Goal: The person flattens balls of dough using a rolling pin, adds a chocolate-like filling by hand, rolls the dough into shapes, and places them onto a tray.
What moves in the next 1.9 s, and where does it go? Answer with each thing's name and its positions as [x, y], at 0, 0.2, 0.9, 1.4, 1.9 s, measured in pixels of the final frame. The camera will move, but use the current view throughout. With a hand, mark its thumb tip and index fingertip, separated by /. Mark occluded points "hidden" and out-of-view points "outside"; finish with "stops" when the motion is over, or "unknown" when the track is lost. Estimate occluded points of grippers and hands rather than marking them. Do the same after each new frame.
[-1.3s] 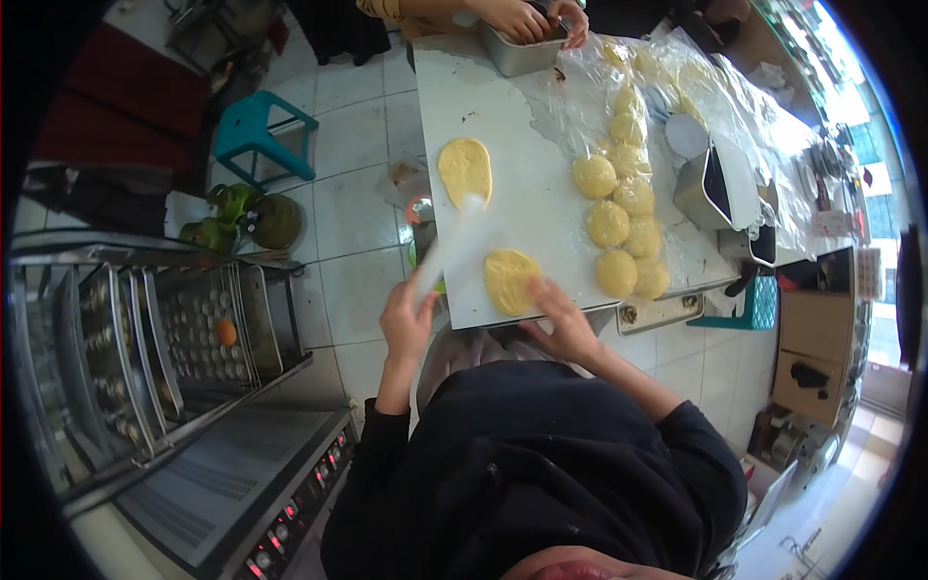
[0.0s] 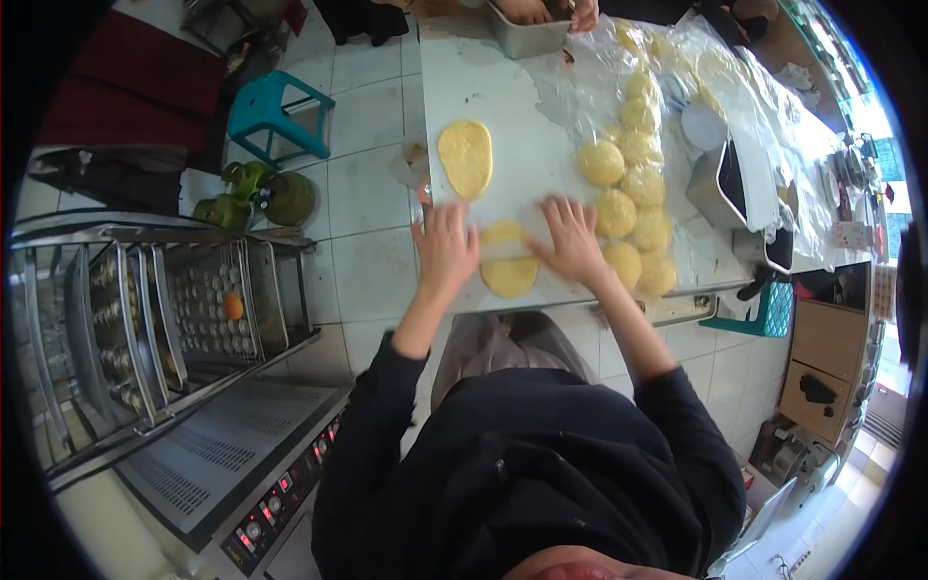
white rolling pin: [505, 249] [503, 270] [498, 205] [467, 183] [465, 206]
left hand: [471, 213]/[463, 202] [475, 244]/[460, 220] [469, 167]/[444, 138] [424, 197]/[426, 206] [466, 214]/[472, 224]
right hand: [529, 239]/[540, 208] [518, 261]/[523, 225] [513, 161]/[533, 128] [495, 269]/[509, 229] [722, 189]/[754, 162]

